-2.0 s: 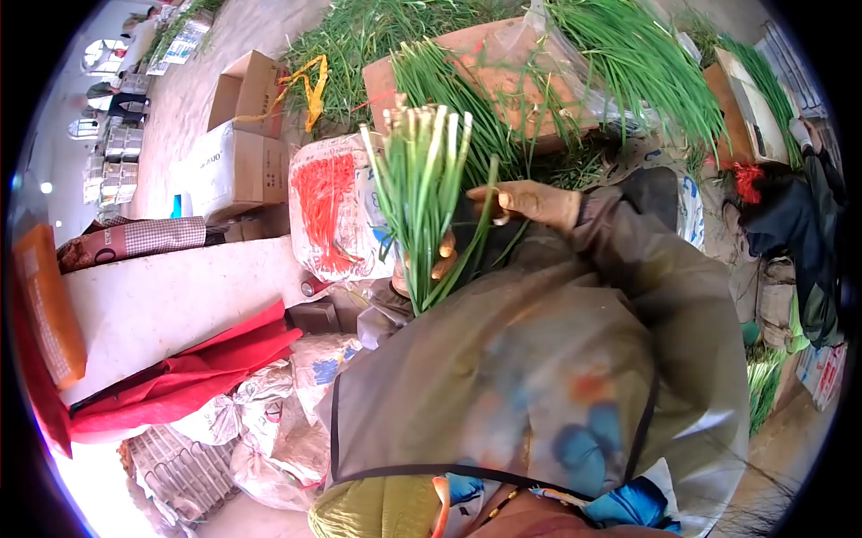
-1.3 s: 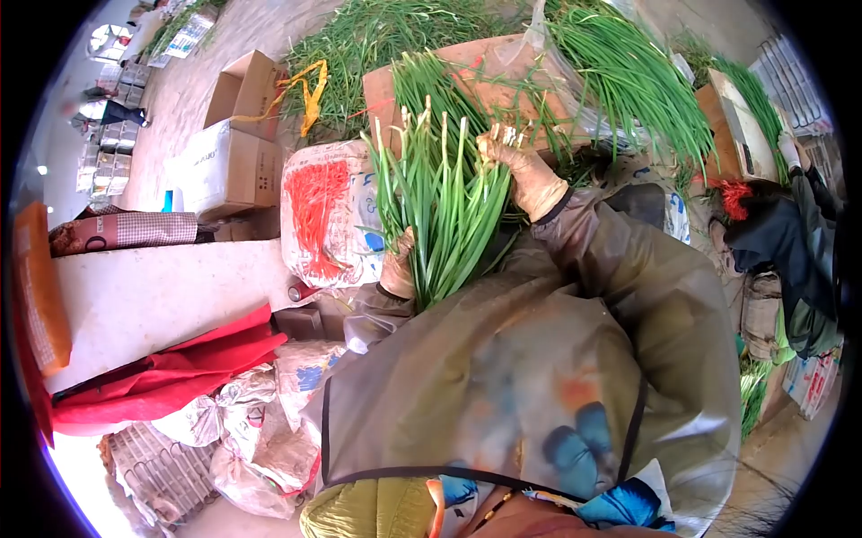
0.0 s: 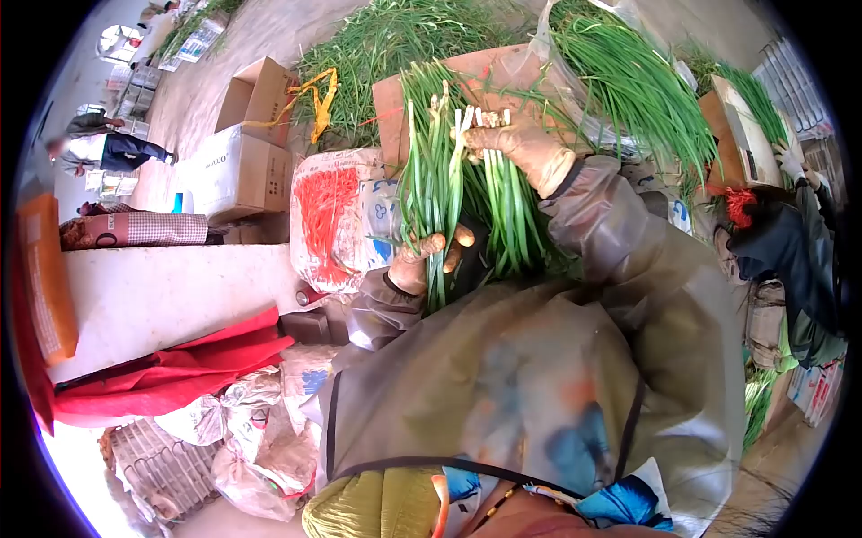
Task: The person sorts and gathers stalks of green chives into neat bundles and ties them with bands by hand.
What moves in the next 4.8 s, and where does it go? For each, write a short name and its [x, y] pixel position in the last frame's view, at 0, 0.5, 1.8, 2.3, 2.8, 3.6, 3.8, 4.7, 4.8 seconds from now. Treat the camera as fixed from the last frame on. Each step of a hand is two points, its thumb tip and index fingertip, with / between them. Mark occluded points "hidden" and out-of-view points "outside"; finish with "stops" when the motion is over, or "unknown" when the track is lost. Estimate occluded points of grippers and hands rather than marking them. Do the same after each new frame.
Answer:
bunch of green chives: [465, 202] [472, 196] [505, 202] [525, 196] [500, 198] [503, 211] [540, 201] [549, 206] [523, 191]
left hand: [437, 242]/[459, 229] [449, 238]/[461, 211] [424, 200]/[438, 181] [434, 196]/[444, 164] [421, 199]/[433, 164] [399, 156]/[402, 150] [402, 165]/[406, 158] [458, 223]/[468, 217] [471, 227]/[480, 224]
right hand: [471, 134]/[463, 123] [472, 150]/[468, 143] [521, 113]/[523, 107] [527, 121]/[520, 114] [497, 123]/[496, 119] [502, 149]/[496, 134] [553, 112]/[548, 100] [532, 145]/[520, 123] [522, 136]/[505, 103]

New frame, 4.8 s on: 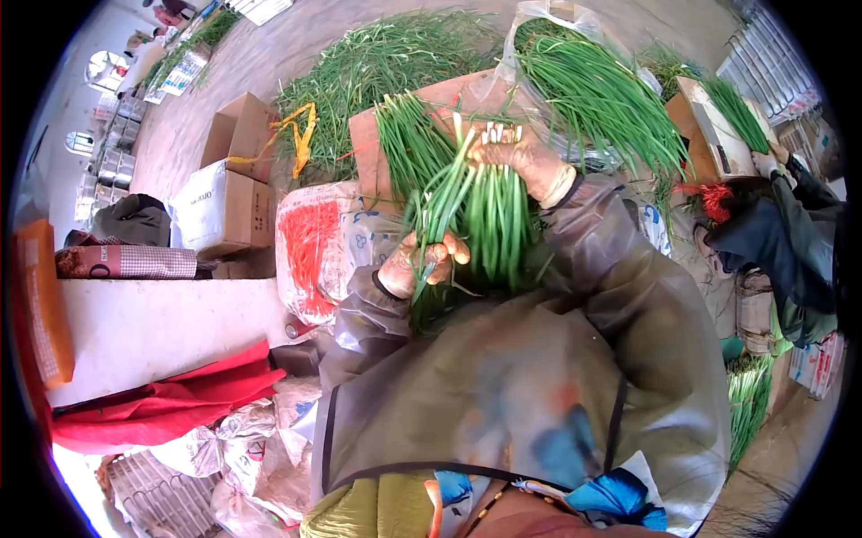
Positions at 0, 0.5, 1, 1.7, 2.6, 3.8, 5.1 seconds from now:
bunch of green chives: [488, 213] [495, 224] [544, 178] [631, 144] [546, 225] [611, 167] [469, 248]
left hand: [442, 250]/[450, 247] [466, 265]/[476, 267] [444, 239]/[460, 225] [429, 173]/[432, 168] [495, 204]/[497, 213] [553, 171]/[556, 149] [469, 185]/[497, 171]
right hand: [482, 161]/[466, 132] [475, 162]/[469, 136] [576, 103]/[572, 100] [713, 85]/[709, 81] [529, 161]/[521, 150] [599, 94]/[602, 79] [438, 100]/[436, 77]

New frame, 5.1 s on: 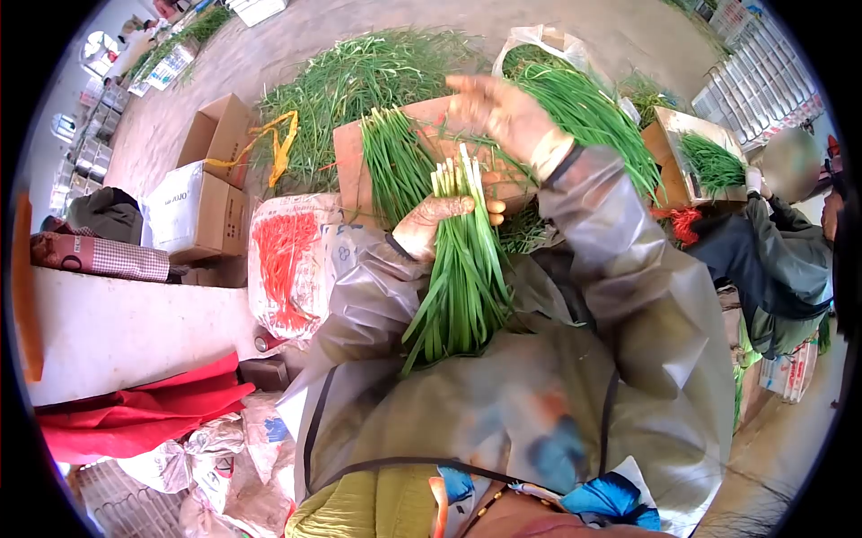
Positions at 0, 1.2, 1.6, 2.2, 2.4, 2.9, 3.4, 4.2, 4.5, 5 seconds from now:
bunch of green chives: [465, 262] [428, 243] [383, 103] [499, 197] [428, 157] [489, 124] [516, 122] [526, 122] [528, 114] [511, 122]
stack of sorted green chives: [397, 161] [397, 161] [397, 161] [397, 161] [397, 161] [421, 179] [419, 167] [424, 171] [407, 145] [415, 170]
left hand: [469, 201]/[493, 190] [425, 186]/[444, 151] [525, 170]/[538, 162] [513, 207]/[518, 181] [432, 154]/[427, 145] [416, 122]/[410, 112] [403, 139]/[401, 133] [420, 138]/[412, 136] [464, 167]/[460, 163] [390, 174]/[385, 168]
right hand: [452, 115]/[446, 94] [571, 109]/[565, 103] [571, 171]/[567, 155] [515, 141]/[480, 158] [444, 226]/[441, 198] [494, 154]/[485, 146] [518, 152]/[508, 148] [521, 157]/[515, 154] [527, 147]/[515, 143] [512, 159]/[499, 152]

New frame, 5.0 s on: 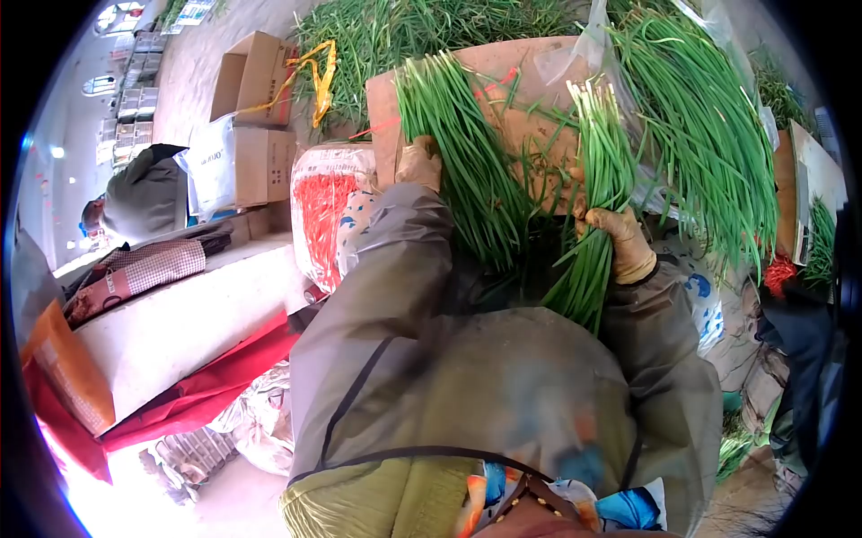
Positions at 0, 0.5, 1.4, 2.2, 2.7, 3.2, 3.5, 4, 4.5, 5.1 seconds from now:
bunch of green chives: [602, 195] [566, 160] [413, 118] [444, 150] [429, 133] stops
stack of sorted green chives: [465, 161] [421, 154] [408, 117] [444, 150] [429, 133] stops
bunch of unsorted green chives: [694, 128] [694, 128] [694, 128] [694, 128] [665, 81] [655, 83] [674, 83] [712, 122] [717, 119] [694, 108]
left hand: [436, 153]/[430, 143] [463, 263]/[472, 249] [423, 121]/[395, 105] [448, 126]/[392, 109] [448, 135]/[393, 104] [572, 177]/[576, 150] [644, 103]/[638, 73] [717, 76]/[701, 33] [703, 66]/[678, 27] [702, 77]/[697, 44]
right hand: [593, 216]/[581, 183] [554, 143]/[544, 120] [421, 138]/[435, 118] outside [670, 32]/[676, 23] [665, 42]/[675, 30] [682, 31]/[693, 14] [696, 61]/[706, 23] [737, 38]/[736, 26] [700, 42]/[697, 30]

